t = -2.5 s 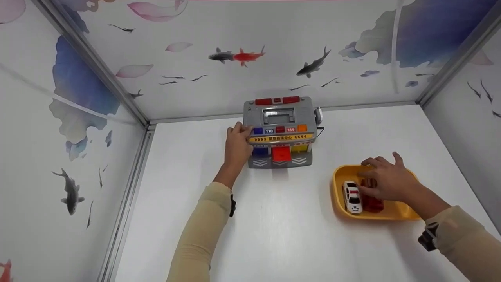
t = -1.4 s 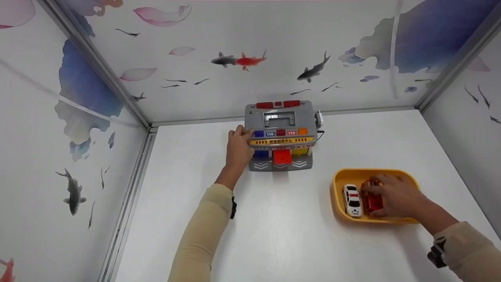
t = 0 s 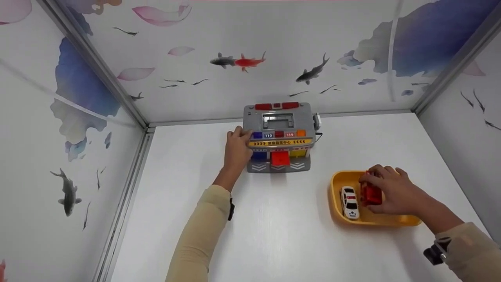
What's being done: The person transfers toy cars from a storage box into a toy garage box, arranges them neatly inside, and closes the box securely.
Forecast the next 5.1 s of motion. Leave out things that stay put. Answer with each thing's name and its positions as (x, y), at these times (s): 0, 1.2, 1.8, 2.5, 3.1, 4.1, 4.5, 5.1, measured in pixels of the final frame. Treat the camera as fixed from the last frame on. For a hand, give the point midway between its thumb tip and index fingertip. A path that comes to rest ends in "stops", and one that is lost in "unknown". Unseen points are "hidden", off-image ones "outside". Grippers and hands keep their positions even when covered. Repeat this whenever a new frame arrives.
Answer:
red toy fire truck: (372, 192) (350, 179) (335, 175) (319, 174) (308, 178) (291, 187) (285, 186) (281, 184)
right hand: (366, 195) (344, 180) (331, 176) (316, 176) (307, 179) (290, 186) (285, 186) (281, 184)

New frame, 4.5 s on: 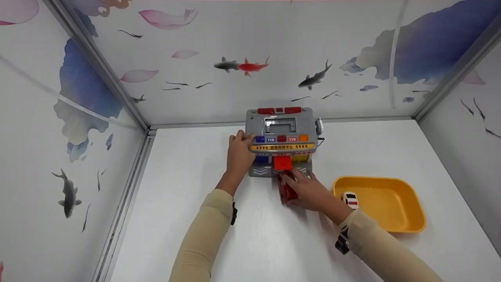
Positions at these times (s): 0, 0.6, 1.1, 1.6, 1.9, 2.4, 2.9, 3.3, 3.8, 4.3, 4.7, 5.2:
red toy fire truck: (287, 190) (283, 189) (281, 187) (279, 182) (278, 179) (278, 177) (277, 174) (277, 173) hidden hidden hidden hidden
right hand: (287, 190) (282, 189) (282, 186) (285, 183) (284, 182) (284, 176) (286, 176) (284, 181) (282, 183) stops

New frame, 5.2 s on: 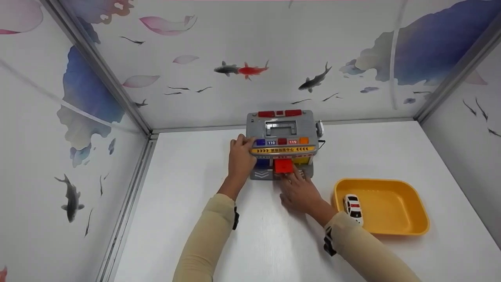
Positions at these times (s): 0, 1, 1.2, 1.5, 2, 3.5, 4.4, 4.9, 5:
right hand: (283, 187) (284, 185) (285, 185) (289, 186) (294, 170) (286, 156) (286, 156) (282, 157) (280, 157)

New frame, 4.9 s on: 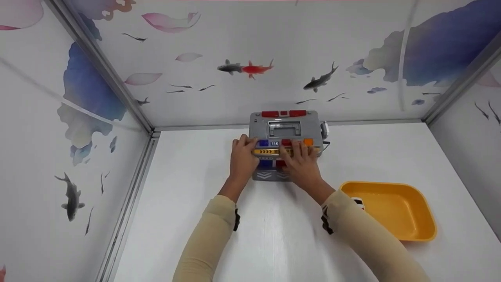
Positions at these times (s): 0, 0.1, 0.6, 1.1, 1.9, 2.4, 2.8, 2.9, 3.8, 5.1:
white toy police car: (359, 204) (359, 204) (359, 204) (359, 204) (359, 204) (359, 204) (359, 204) (359, 204) (359, 204) (357, 219)
right hand: (285, 158) (283, 158) (273, 154) (267, 157) (265, 155) (268, 157) (269, 159) (269, 159) (305, 171) (356, 219)

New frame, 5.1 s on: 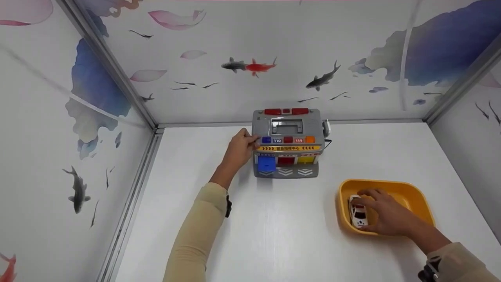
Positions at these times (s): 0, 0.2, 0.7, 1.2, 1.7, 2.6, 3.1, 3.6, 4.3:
white toy police car: (358, 211) (357, 211) (358, 207) (362, 201) (348, 194) (320, 186) (308, 185) (297, 187) (282, 187)
right hand: (356, 216) (355, 215) (355, 213) (360, 206) (348, 200) (321, 190) (309, 191) (297, 193) (283, 191)

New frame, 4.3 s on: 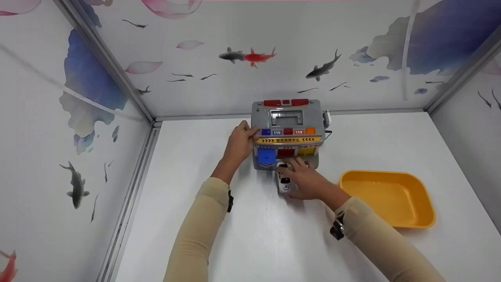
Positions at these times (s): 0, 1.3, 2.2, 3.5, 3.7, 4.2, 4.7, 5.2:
white toy police car: (283, 179) (267, 176) (266, 169) hidden hidden hidden hidden hidden
right hand: (283, 183) (269, 177) (269, 170) (271, 176) (272, 176) (272, 173) stops

